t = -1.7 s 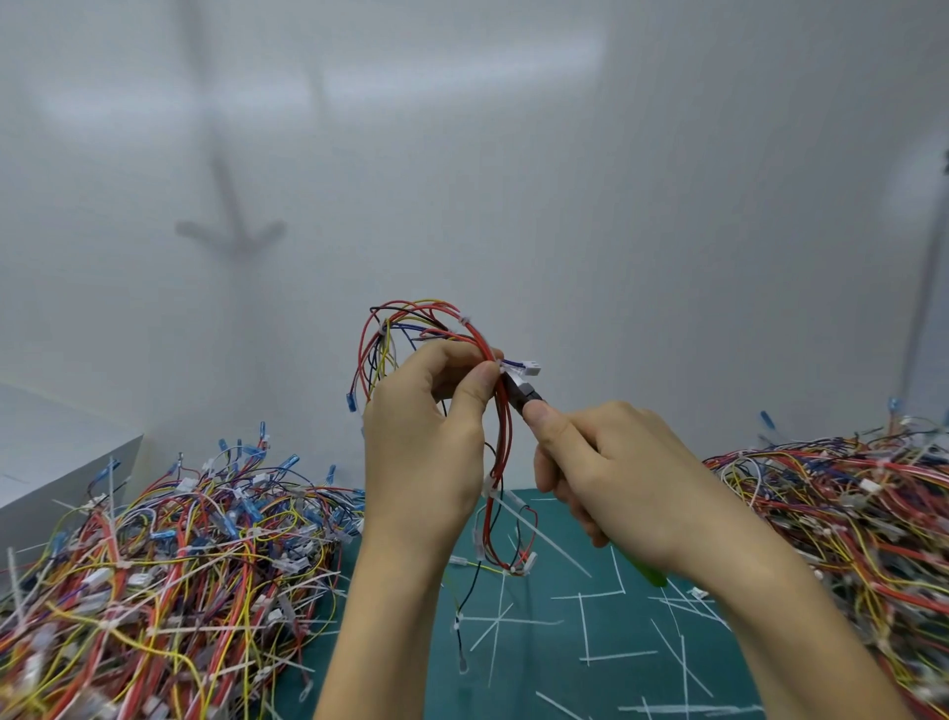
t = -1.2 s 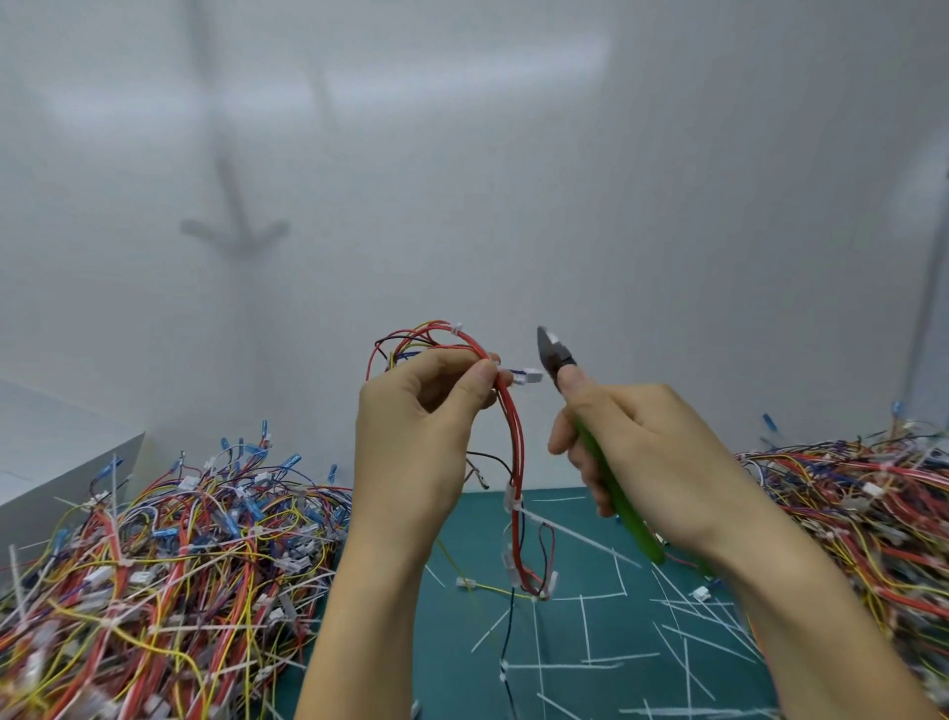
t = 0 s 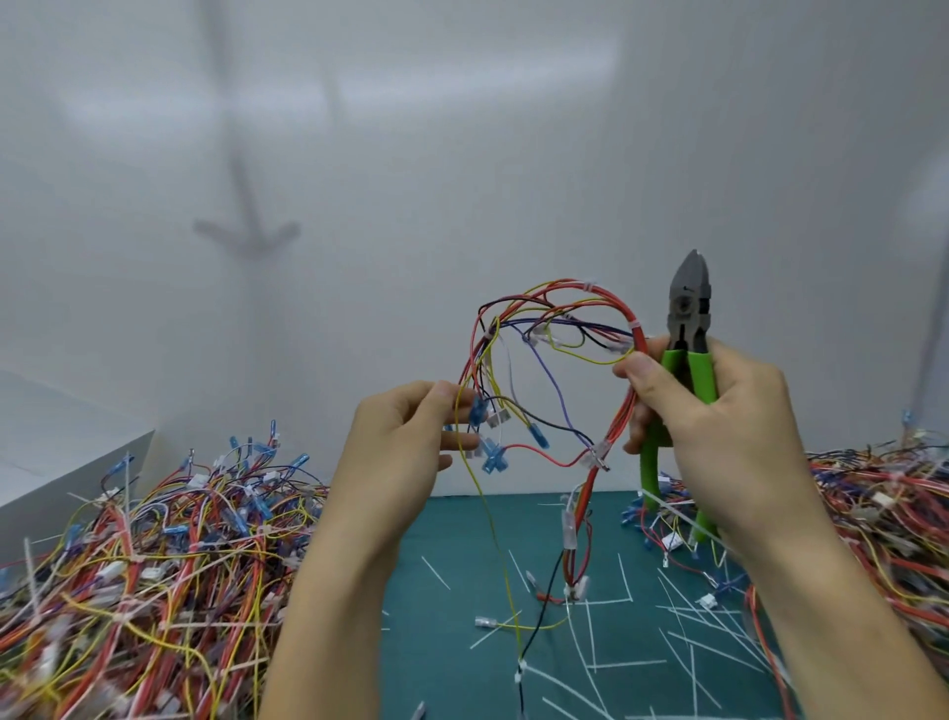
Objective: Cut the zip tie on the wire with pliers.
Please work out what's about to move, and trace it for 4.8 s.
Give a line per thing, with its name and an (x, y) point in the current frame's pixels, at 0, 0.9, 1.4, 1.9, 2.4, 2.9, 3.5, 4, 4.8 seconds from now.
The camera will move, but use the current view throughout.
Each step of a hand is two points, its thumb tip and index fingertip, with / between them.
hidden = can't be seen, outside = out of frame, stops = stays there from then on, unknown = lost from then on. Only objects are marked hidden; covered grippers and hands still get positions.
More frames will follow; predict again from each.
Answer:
multicolored wire harness: (586, 379) (572, 393) (578, 408) (574, 439) (540, 477) (507, 485) (491, 502) stops
green-handled cutting pliers: (687, 371) (673, 380) (656, 386) (655, 390) (630, 407) (585, 452) (654, 382) (579, 446) (585, 446)
left hand: (444, 380)/(482, 396) (426, 373)/(447, 365) (526, 391)/(542, 452) (578, 476)/(594, 448) (548, 445)/(553, 450) (509, 409)/(525, 413) (507, 418)/(514, 425) (498, 409)/(495, 399) (507, 422)/(511, 405)
right hand: (630, 351)/(623, 370) (615, 362)/(612, 381) (597, 361)/(596, 381) (598, 365)/(589, 380) (576, 388)/(561, 399) (560, 389)/(542, 464) (656, 337)/(614, 387) (539, 433)/(562, 468) (546, 446)/(563, 457)

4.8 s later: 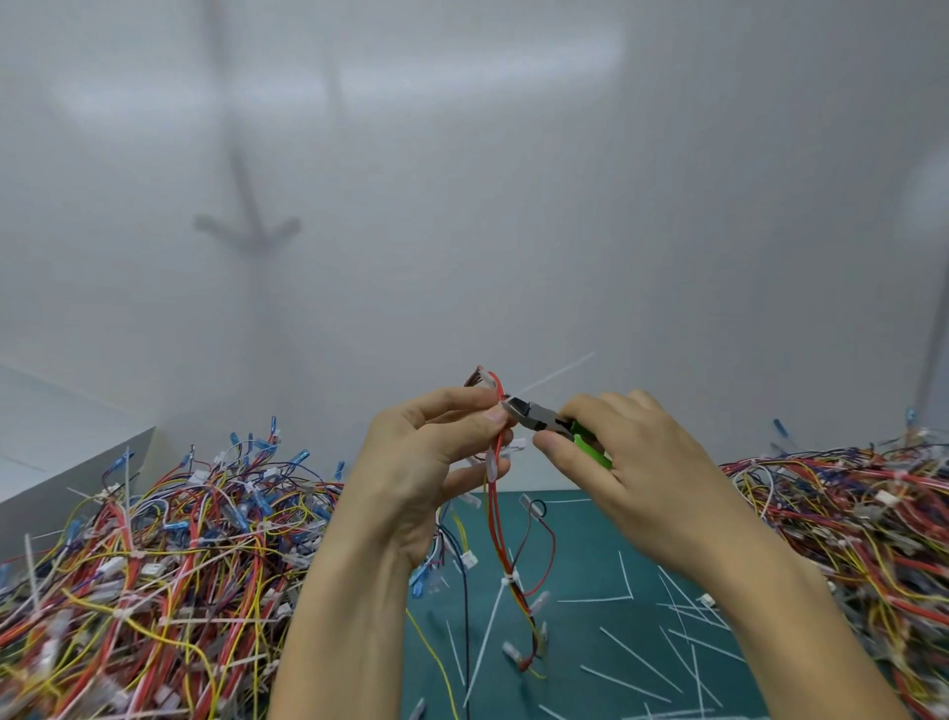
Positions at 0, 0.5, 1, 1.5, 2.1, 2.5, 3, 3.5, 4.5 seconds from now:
multicolored wire harness: (494, 497) (493, 497) (475, 503) (475, 502) (477, 501) (475, 499) (479, 501) stops
left hand: (509, 418)/(512, 402) (508, 413)/(517, 404) (505, 404)/(526, 409) (509, 407)/(530, 412) (513, 407)/(532, 408) (508, 407)/(524, 405) (515, 409)/(524, 405) (514, 405)/(521, 402) (508, 395)/(519, 391)
right hand: (547, 443)/(565, 454) (548, 437)/(578, 458) (541, 438)/(574, 458) (544, 434)/(567, 457) (546, 430)/(569, 460) (537, 429)/(571, 464) (551, 426)/(568, 473) (552, 421)/(568, 473) (553, 392)/(541, 471)

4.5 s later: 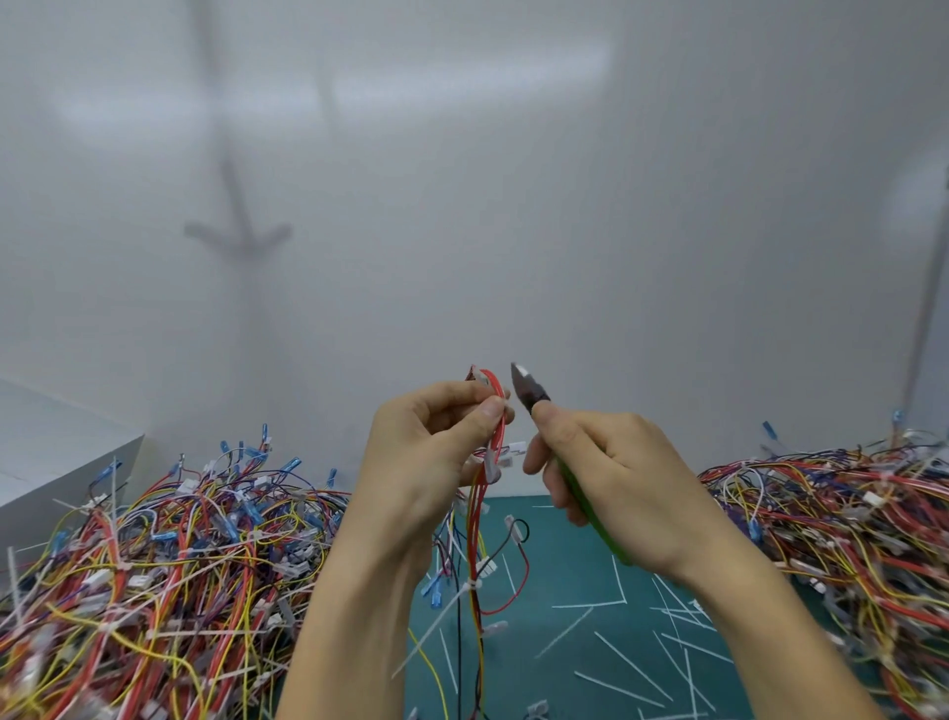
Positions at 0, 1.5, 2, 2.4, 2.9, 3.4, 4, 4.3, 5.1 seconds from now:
multicolored wire harness: (476, 505) (581, 434) (571, 428) (560, 431) (569, 459) (569, 500) (537, 495) (526, 493) (519, 488)
green-handled cutting pliers: (572, 463) (675, 386) (684, 382) (671, 386) (650, 395) (650, 406) (621, 428) (577, 466) (588, 470)
left hand: (498, 401)/(509, 397) (537, 453)/(532, 517) (476, 421)/(485, 428) (491, 441)/(472, 434) (574, 518)/(591, 501) (568, 506)/(568, 504) (513, 419)/(528, 431) (498, 411)/(510, 422) (504, 416)/(504, 423)
right hand: (542, 398)/(532, 477) (622, 360)/(616, 381) (632, 356)/(627, 379) (620, 358)/(616, 379) (600, 366)/(595, 395) (602, 368)/(605, 415) (570, 381)/(568, 446) (527, 429)/(568, 491) (536, 437)/(573, 489)

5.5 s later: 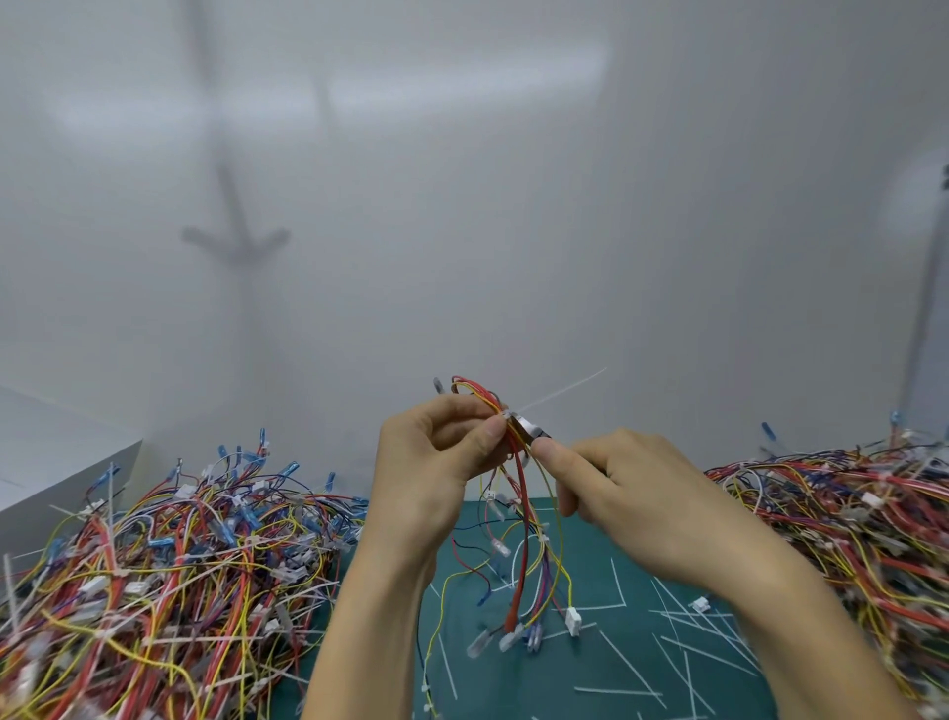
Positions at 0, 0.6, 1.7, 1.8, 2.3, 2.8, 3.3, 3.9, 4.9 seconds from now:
multicolored wire harness: (519, 490) (518, 490) (514, 492) (514, 491) (517, 496) (534, 490) (560, 509) (549, 522) (521, 561)
green-handled cutting pliers: (584, 478) (590, 488) (584, 484) (584, 483) (580, 471) (610, 435) (637, 428) (616, 466) (587, 438)
left hand: (503, 421)/(502, 415) (507, 426)/(504, 421) (505, 423)/(502, 421) (505, 422)/(503, 418) (509, 425)/(507, 424) (466, 461)/(456, 481) (443, 577)/(448, 590) (450, 454)/(441, 439) (510, 429)/(485, 435)
right hand: (538, 433)/(573, 507) (538, 437)/(575, 527) (530, 434)/(563, 515) (533, 431)/(563, 515) (530, 407)/(548, 487) (564, 417)/(582, 450) (589, 403)/(599, 434) (577, 468)/(601, 490) (542, 417)/(538, 439)

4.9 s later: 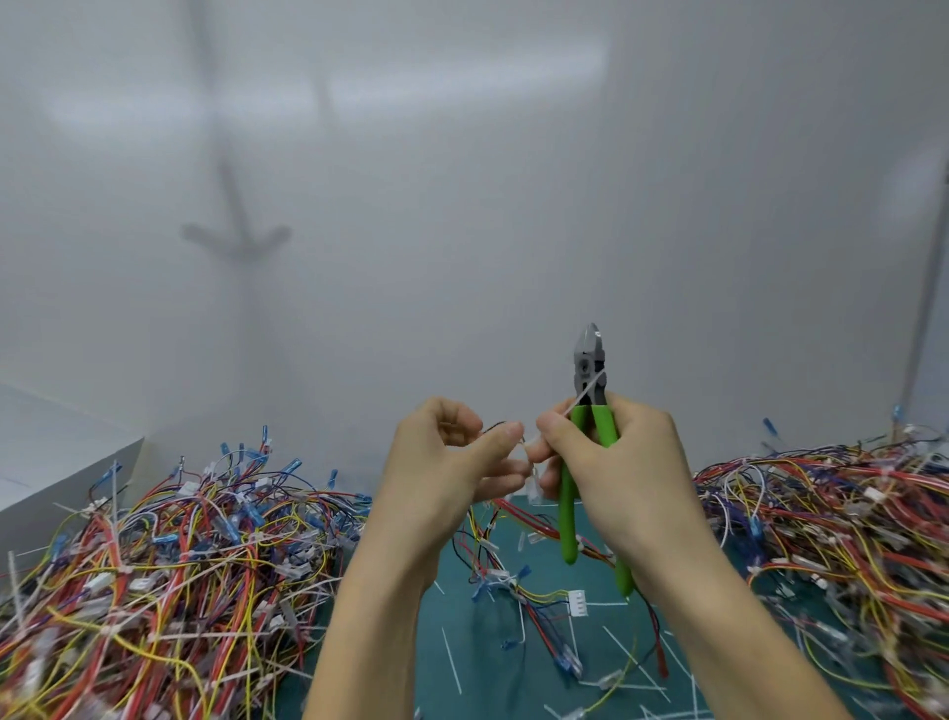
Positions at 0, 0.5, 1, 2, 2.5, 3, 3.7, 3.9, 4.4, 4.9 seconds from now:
multicolored wire harness: (526, 557) (520, 557) (517, 557) (518, 560) (514, 562) (511, 566) (512, 564) (512, 567) (515, 571) (499, 578)
green-handled cutting pliers: (592, 434) (597, 434) (573, 487) (579, 490) (573, 493) (574, 494) (577, 497) (577, 496) (591, 448) (631, 421)
left hand: (514, 424)/(489, 431) (505, 420)/(523, 434) (486, 418)/(506, 429) (495, 420)/(510, 427) (494, 419)/(512, 420) (494, 417)/(513, 418) (496, 416)/(516, 417) (499, 414)/(514, 416) (520, 420)/(532, 433) (484, 397)/(500, 411)
right hand: (547, 412)/(543, 435) (544, 410)/(545, 439) (528, 433)/(558, 503) (527, 428)/(570, 504) (528, 423)/(563, 501) (534, 421)/(560, 499) (535, 423)/(562, 506) (531, 425)/(557, 526) (518, 422)/(542, 452) (581, 410)/(576, 403)

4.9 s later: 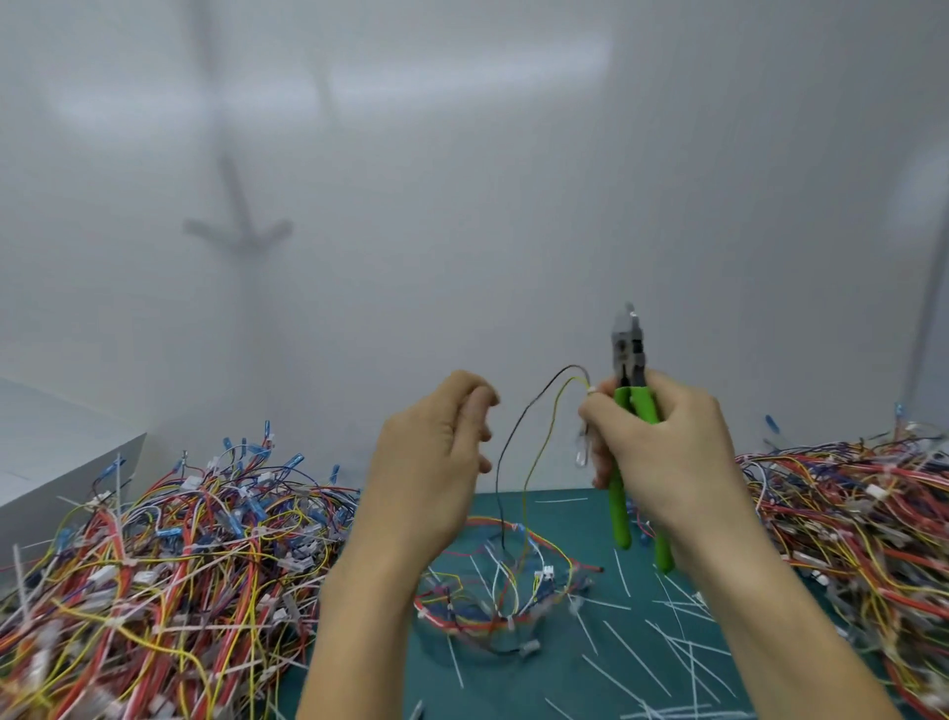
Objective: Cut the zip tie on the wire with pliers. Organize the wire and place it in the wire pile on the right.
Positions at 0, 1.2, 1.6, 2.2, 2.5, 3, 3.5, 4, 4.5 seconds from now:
multicolored wire harness: (501, 572) (450, 450) (423, 421) (407, 398) (413, 395) (448, 400) (564, 404) (541, 436) (519, 434)
green-handled cutting pliers: (635, 416) (644, 464) (637, 541) (621, 609) (606, 619) stops
left hand: (486, 392)/(503, 406) (411, 429)/(406, 389) (383, 413)/(372, 388) (381, 393)/(358, 370) (388, 394)/(367, 363) (444, 403)/(422, 376) (494, 464)/(440, 447) (514, 380)/(497, 364) (461, 356)/(459, 373)
right hand: (584, 405)/(579, 398) (613, 426)/(634, 454) (622, 524)/(639, 509) (574, 577)/(597, 558) (563, 555)/(595, 546) (528, 392)/(511, 437) (584, 389)/(590, 351) (546, 383)/(541, 351) (575, 379)/(562, 377)

